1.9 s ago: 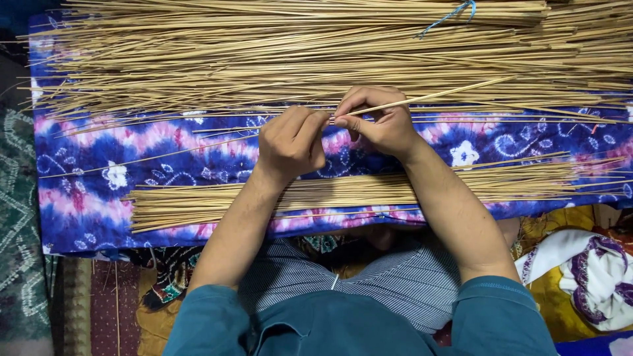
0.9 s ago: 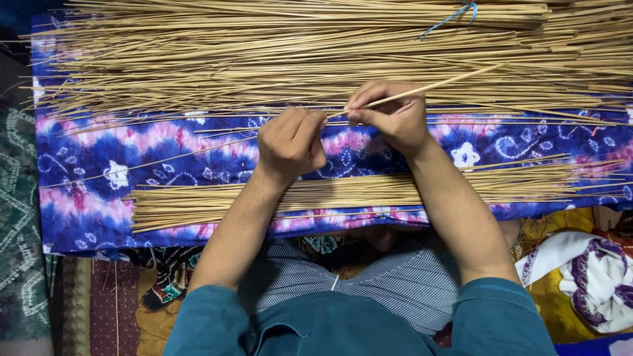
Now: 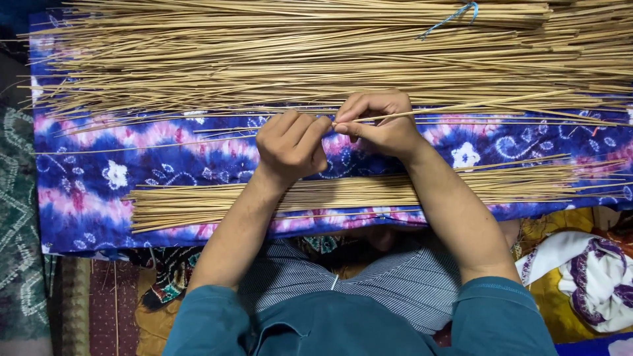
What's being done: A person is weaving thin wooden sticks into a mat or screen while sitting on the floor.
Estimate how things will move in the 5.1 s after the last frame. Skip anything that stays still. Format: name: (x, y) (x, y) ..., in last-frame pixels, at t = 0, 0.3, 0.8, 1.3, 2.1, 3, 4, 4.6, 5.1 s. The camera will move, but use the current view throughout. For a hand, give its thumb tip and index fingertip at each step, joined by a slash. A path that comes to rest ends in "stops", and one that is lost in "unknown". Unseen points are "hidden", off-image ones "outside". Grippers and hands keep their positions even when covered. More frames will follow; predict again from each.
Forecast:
long thin wooden stick: (302, 129) (308, 113) (306, 107) (267, 130) (311, 106) (321, 103) (304, 114) (283, 123) (291, 118)
left hand: (309, 126)/(326, 122) (291, 120)/(310, 113) (289, 117)/(303, 105) (296, 125)/(315, 114) (291, 115)/(306, 102) (294, 114)/(308, 104) (302, 107)/(307, 110) (312, 106)/(312, 108) (315, 104)/(312, 107)
right hand: (335, 129)/(342, 123) (367, 98)/(375, 93) (419, 62)/(417, 67) (365, 97)/(374, 98) (418, 61)/(420, 67) (431, 56)/(429, 63) (399, 72)/(404, 75) (385, 81)/(386, 81) (394, 75)/(395, 75)

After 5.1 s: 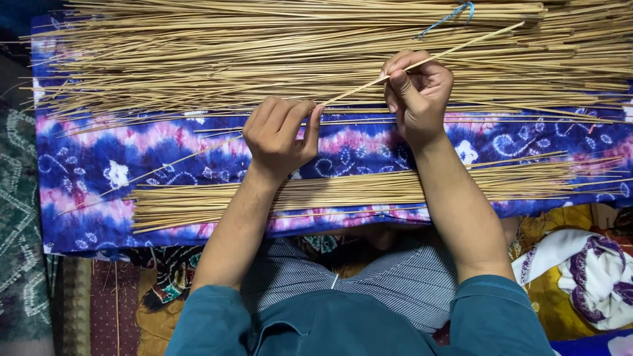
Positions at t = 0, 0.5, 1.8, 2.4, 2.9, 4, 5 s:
long thin wooden stick: (292, 117) (294, 117) (299, 117) (298, 118) (286, 119) (243, 139) (181, 159)
right hand: (395, 72)/(396, 72) (394, 75)/(395, 76) (393, 78)/(394, 79) (392, 80)/(392, 80) (381, 86)/(383, 88) (447, 63)/(410, 81) (357, 91)/(349, 116)

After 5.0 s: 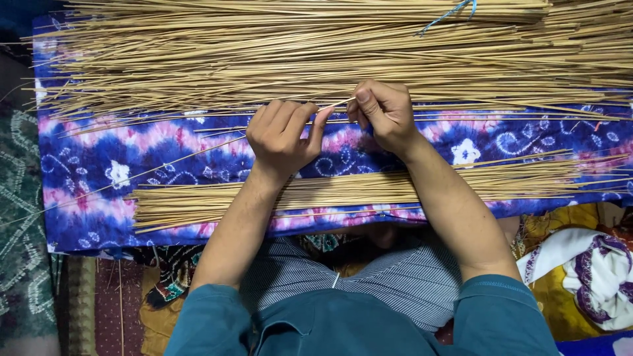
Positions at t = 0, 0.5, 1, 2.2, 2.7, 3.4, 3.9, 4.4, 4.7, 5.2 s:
long thin wooden stick: (183, 158) (178, 159) (178, 156) (177, 158) (177, 158) (180, 158) (178, 155) (169, 147) (168, 148) (164, 160)
left hand: (326, 108)/(315, 109) (324, 111)/(314, 114) (323, 109)/(313, 116) (324, 109)/(314, 115) (322, 111)/(314, 115) (325, 110)/(315, 114) (325, 104)/(316, 111) (325, 79)/(313, 84) (320, 76)/(308, 81) (322, 82)/(309, 88)
right hand: (358, 88)/(351, 114) (357, 93)/(351, 118) (357, 96)/(349, 117) (349, 98)/(351, 97) (351, 99)/(356, 95) (353, 100)/(353, 96) (351, 104)/(360, 84) (351, 79)/(363, 67) (348, 75)/(359, 62) (348, 67)/(348, 67)

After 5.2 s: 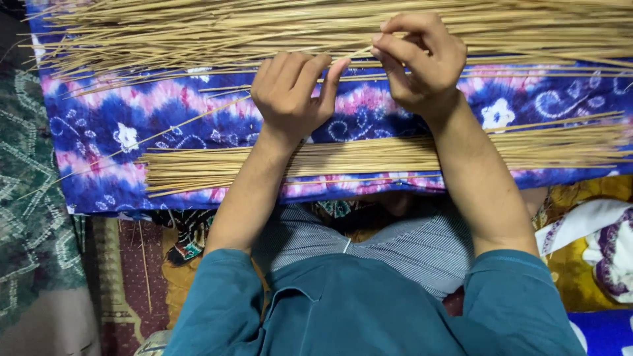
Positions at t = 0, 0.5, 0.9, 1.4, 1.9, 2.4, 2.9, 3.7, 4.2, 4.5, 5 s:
left hand: (342, 54)/(328, 60) (344, 63)/(330, 70) (346, 65)/(332, 71) (343, 65)/(331, 71) (345, 66)/(333, 71) (344, 66)/(333, 71) (346, 67)/(332, 72) (342, 71)/(331, 79) (341, 70)/(329, 78) (341, 72)/(331, 79) (343, 73)/(331, 83)
right hand: (371, 39)/(372, 39) (373, 54)/(383, 48) (376, 52)/(380, 54) (376, 54)/(385, 52) (376, 54)/(381, 55) (374, 54)/(377, 54) (370, 58)/(377, 55) (367, 63)/(377, 61) (367, 61)/(378, 61) (364, 67)/(377, 66) (372, 75)/(380, 70)

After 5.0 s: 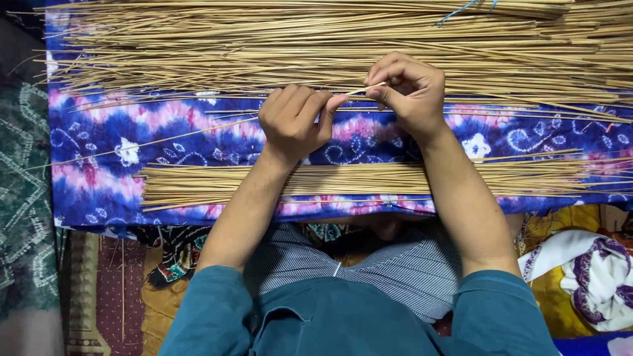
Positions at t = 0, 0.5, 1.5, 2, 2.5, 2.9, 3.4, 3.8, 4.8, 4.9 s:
left hand: (339, 90)/(328, 98) (346, 90)/(333, 96) (338, 89)/(343, 90) (338, 88)/(342, 89) (339, 91)/(341, 90) (336, 96)/(340, 94) (336, 90)/(338, 88) (332, 94)/(338, 90) (334, 106)/(352, 90) (333, 107)/(353, 89)
right hand: (366, 91)/(374, 86) (372, 89)/(379, 86) (363, 95)/(372, 90) (360, 96)/(370, 90) (359, 91)/(359, 93) (371, 82)/(354, 94) (357, 86)/(357, 85) (354, 92)/(354, 94) (361, 87)/(368, 113) (362, 83)/(366, 110)

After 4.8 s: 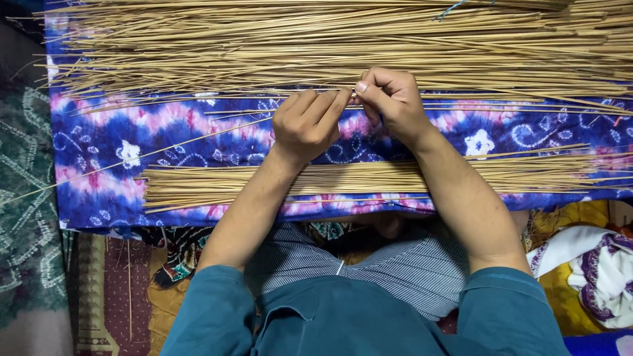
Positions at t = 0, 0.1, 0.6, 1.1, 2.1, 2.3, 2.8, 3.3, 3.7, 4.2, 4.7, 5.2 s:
left hand: (330, 105)/(348, 89) (330, 107)/(350, 88) (332, 97)/(346, 88) (337, 91)/(346, 85) stops
right hand: (358, 86)/(366, 111) (359, 81)/(363, 108) (352, 76)/(362, 102) (387, 59)/(373, 87) (379, 93)/(378, 92) (378, 95)/(378, 92) (378, 96)/(380, 90) (383, 95)/(379, 90) (381, 95)/(377, 90) (380, 92)/(379, 90) (374, 92)/(377, 94) (370, 92)/(372, 91)

